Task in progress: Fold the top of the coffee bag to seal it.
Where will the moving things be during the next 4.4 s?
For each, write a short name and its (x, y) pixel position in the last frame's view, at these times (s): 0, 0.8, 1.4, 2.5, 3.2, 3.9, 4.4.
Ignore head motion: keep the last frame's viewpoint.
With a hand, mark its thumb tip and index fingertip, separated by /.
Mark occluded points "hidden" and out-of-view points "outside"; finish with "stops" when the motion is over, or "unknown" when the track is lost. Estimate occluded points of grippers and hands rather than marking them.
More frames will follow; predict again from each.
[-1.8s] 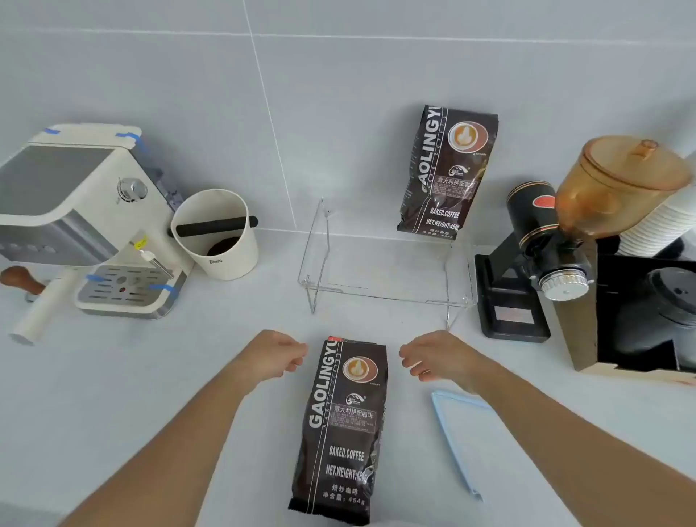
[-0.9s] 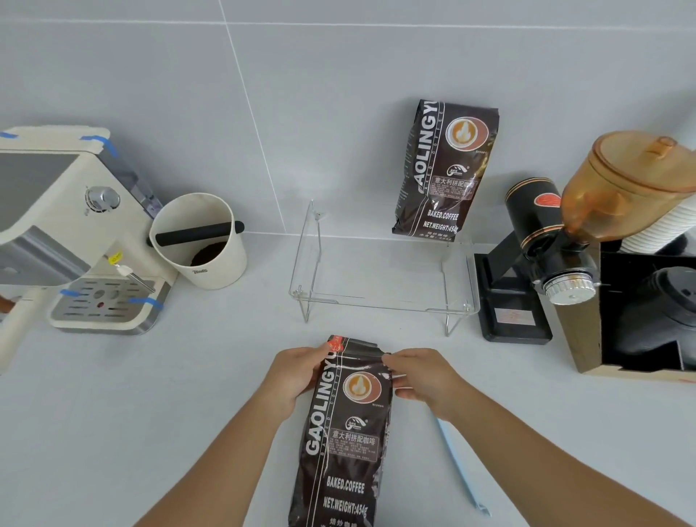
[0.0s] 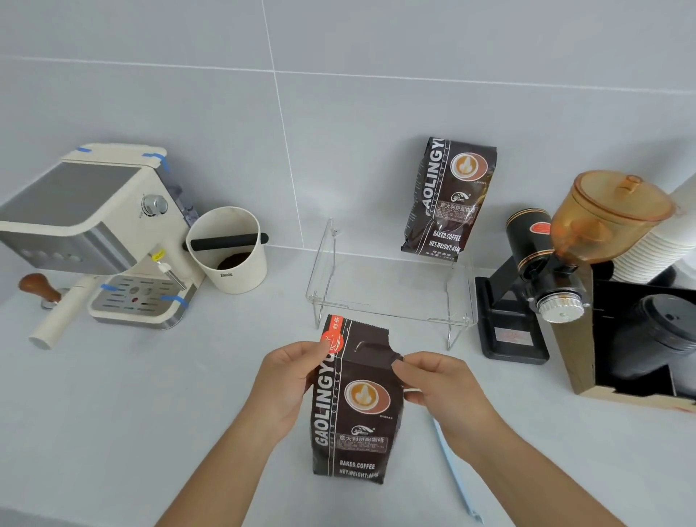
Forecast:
dark brown coffee bag: (357, 404) (378, 367) (376, 367) (376, 381) (378, 384) (377, 395) (378, 400)
left hand: (331, 345)/(339, 355) (347, 327)/(357, 332) (344, 327)/(353, 332) (348, 336)/(351, 340) (357, 362)/(367, 332) (367, 357)/(369, 367) (373, 363)/(367, 376)
right hand: (393, 364)/(389, 375) (414, 346)/(408, 353) (400, 330)/(407, 316) (394, 337)/(389, 345) (393, 339)/(388, 342) (385, 362)/(390, 371) (390, 363)/(396, 378)

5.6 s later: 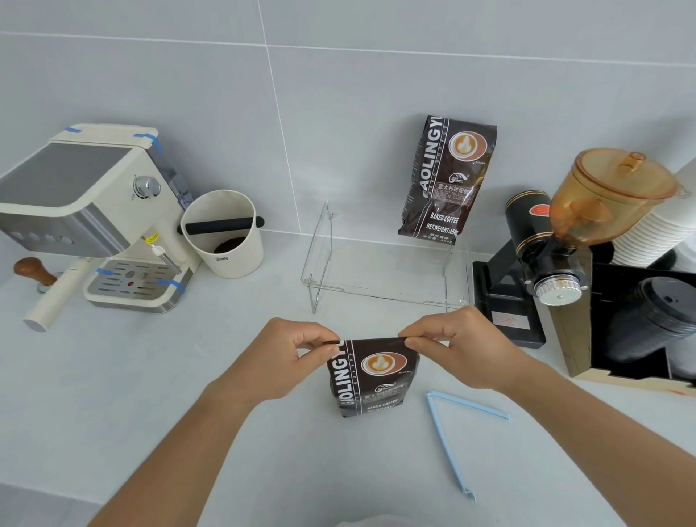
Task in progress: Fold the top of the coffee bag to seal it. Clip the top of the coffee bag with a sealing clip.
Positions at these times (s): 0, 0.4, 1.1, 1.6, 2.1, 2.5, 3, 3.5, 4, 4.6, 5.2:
light blue sealing clip: (439, 428) (439, 428) (438, 424) (444, 391) (435, 330) (435, 301) (394, 321) (357, 335) (357, 341) (364, 345) (360, 347)
left hand: (332, 348)/(341, 348) (336, 355)/(341, 351) (333, 357)/(338, 347) (331, 351)/(337, 339) (332, 346)/(339, 336) (336, 345)/(343, 335) (335, 341)/(341, 329) (334, 338)/(334, 311) (334, 342)/(335, 317) (332, 340)/(338, 324) (321, 349)/(329, 330)
right hand: (411, 340)/(400, 337) (449, 356)/(438, 342) (476, 404)/(473, 407) (482, 387)/(480, 393) (484, 350)/(479, 343) (468, 320)/(461, 305) (416, 331)/(401, 316) (395, 348)/(372, 337) (385, 351)/(364, 344) (425, 306)/(414, 291) (398, 317)/(386, 316)

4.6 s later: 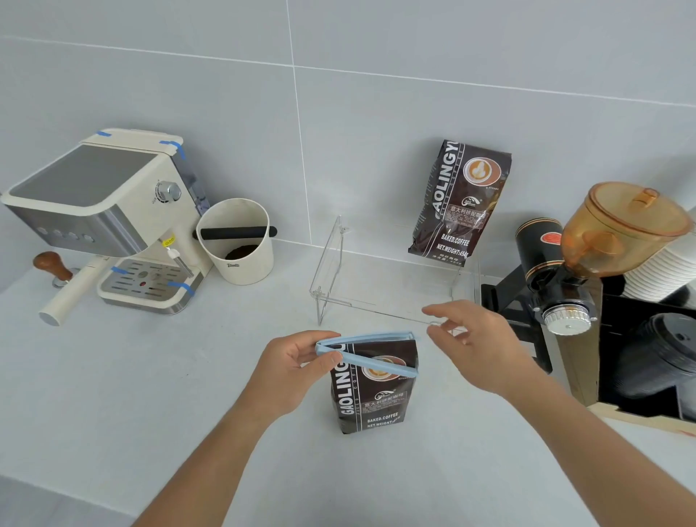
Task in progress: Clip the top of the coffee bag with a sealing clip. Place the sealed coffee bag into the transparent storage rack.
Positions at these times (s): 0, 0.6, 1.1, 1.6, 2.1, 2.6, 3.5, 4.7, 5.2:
left hand: (337, 355)/(345, 339) (326, 362)/(335, 344) (332, 357)/(340, 347) (349, 355)/(353, 330) (340, 356)/(343, 337) (352, 360)/(354, 340) (357, 358)/(357, 345) (342, 407)/(344, 366) (349, 419)/(348, 380)
right hand: (432, 327)/(422, 311) (404, 335)/(393, 335) (418, 374)/(402, 334) (410, 369)/(403, 333) (408, 362)/(406, 340) (405, 368)/(407, 350) (413, 366)/(412, 353) (405, 400)/(396, 365) (405, 411)/(397, 374)

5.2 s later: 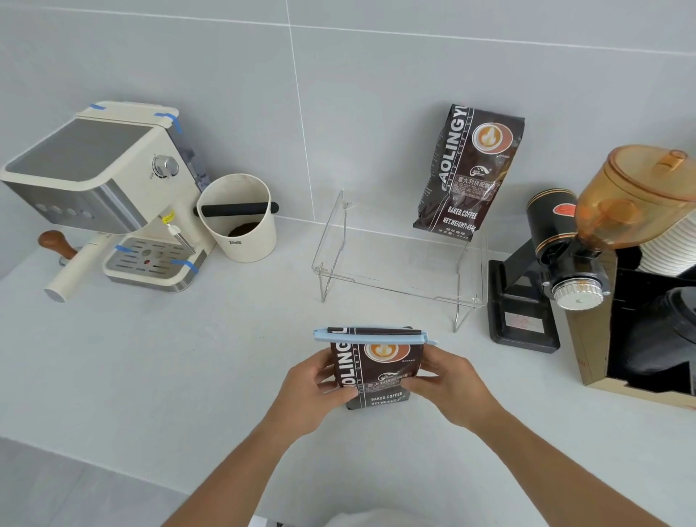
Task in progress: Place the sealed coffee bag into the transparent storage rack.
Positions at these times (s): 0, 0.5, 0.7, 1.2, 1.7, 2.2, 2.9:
dark brown coffee bag: (375, 368) (369, 350) (367, 327) (366, 254) (366, 172) (373, 155) (378, 162)
light blue sealing clip: (373, 338) (368, 309) (367, 282) (366, 194) (369, 95) (375, 87) (383, 115)
left hand: (352, 392)/(350, 355) (341, 377)/(342, 340) (336, 356)/(336, 317) (332, 287)/(332, 246) (332, 203)/(332, 164) (344, 180)/(345, 147) (356, 179)/(359, 156)
right hand: (408, 385)/(400, 349) (402, 368)/(395, 332) (402, 349)/(396, 312) (405, 278)/(400, 238) (398, 203)/(401, 160) (399, 176)/(408, 148) (395, 180)/(402, 152)

